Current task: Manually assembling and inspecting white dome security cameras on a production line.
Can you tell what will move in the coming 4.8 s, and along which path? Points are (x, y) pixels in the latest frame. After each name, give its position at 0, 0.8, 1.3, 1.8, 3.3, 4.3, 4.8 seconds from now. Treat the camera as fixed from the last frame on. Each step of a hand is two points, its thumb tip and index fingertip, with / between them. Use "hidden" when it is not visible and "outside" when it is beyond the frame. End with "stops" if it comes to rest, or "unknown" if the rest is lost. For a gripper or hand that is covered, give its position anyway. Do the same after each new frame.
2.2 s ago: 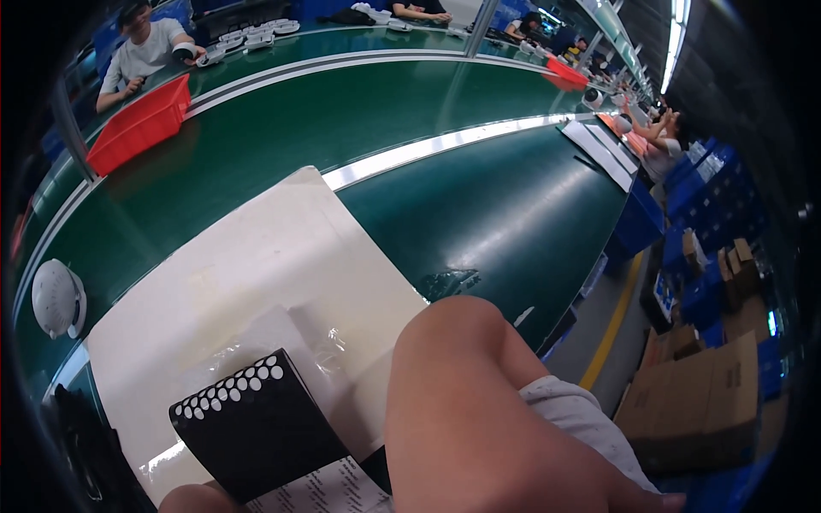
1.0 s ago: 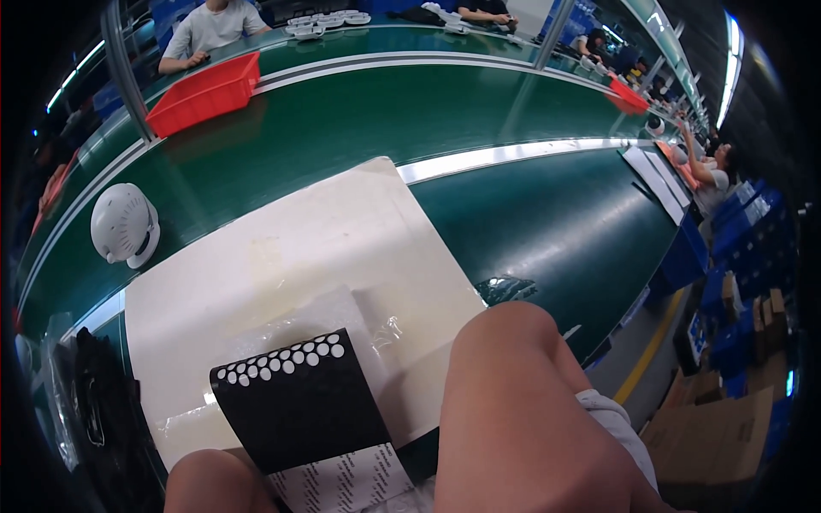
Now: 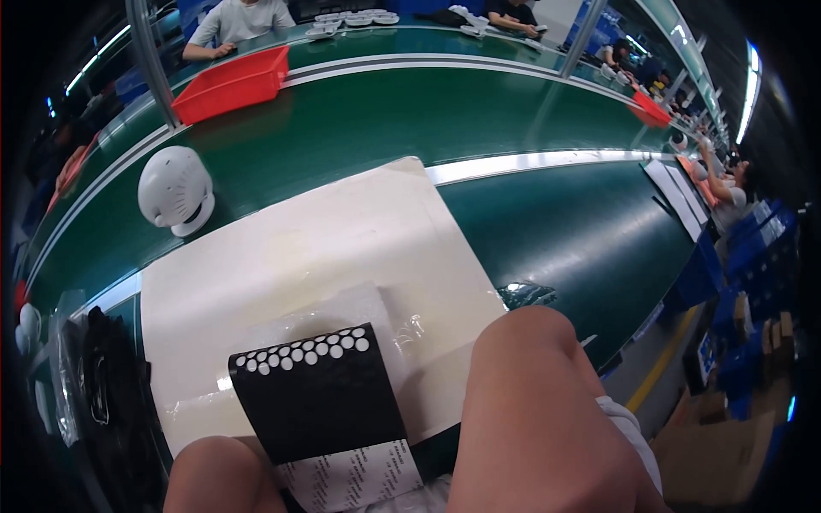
white dome camera with round base: (176, 190) (176, 190) (176, 190) (176, 190) (334, 338) (331, 375) (331, 375)
black sheet of adhesive foot pads: (323, 408) (323, 408) (323, 408) (323, 408) outside (392, 475) (388, 472)
left hand: outside outside outside outside outside (362, 479)/(337, 472) (357, 483)/(344, 483)
right hand: outside/(594, 509) outside outside outside (390, 289)/(374, 279) (425, 462)/(419, 442) (440, 443)/(435, 427)

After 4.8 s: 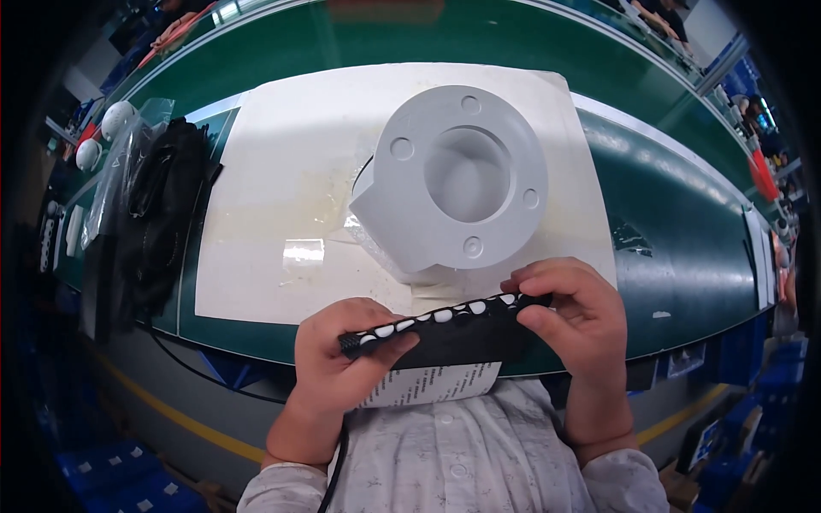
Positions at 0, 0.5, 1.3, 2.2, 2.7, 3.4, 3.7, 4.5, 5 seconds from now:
white dome camera with round base: (452, 183) (452, 183) (452, 183) (452, 187) (431, 178) (436, 176) (447, 173) (459, 171) (461, 170)
black sheet of adhesive foot pads: (445, 340) (448, 355) (469, 330) (469, 316) (468, 298) (460, 299) (467, 295) (482, 289) (470, 291)
left hand: (404, 340)/(394, 328) (418, 349)/(410, 343) (429, 344)/(417, 314) (433, 325)/(446, 294) (437, 310)/(449, 281) (437, 318)/(448, 284) (441, 305)/(452, 274) (453, 296)/(456, 262) (441, 299)/(453, 262)
right hand: (522, 320)/(528, 295) (503, 331)/(517, 314) (574, 184)/(662, 49) (488, 161)/(457, 68) (447, 164)/(419, 32) (458, 204)/(457, 181) (488, 233)/(511, 217) (500, 304)/(510, 235) (493, 278)/(490, 266)

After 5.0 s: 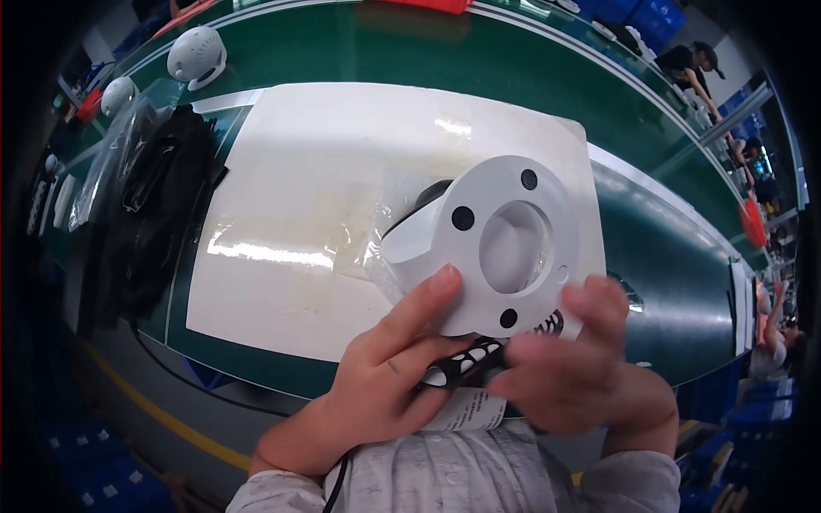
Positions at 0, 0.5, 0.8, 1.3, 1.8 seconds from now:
white dome camera with round base: (490, 246) (488, 249) (491, 246) (602, 91) (617, 107)
black sheet of adhesive foot pads: (477, 367) (496, 366) (499, 363) (475, 363) (443, 368)
left hand: (447, 368)/(467, 340) (456, 368)/(464, 347) (459, 366)/(465, 346) (437, 371)/(433, 341) (399, 376)/(393, 334)
right hand: (504, 363)/(506, 358) (561, 320)/(571, 276) (588, 282)/(566, 233) (595, 121)/(595, 115) (583, 152)/(589, 136)

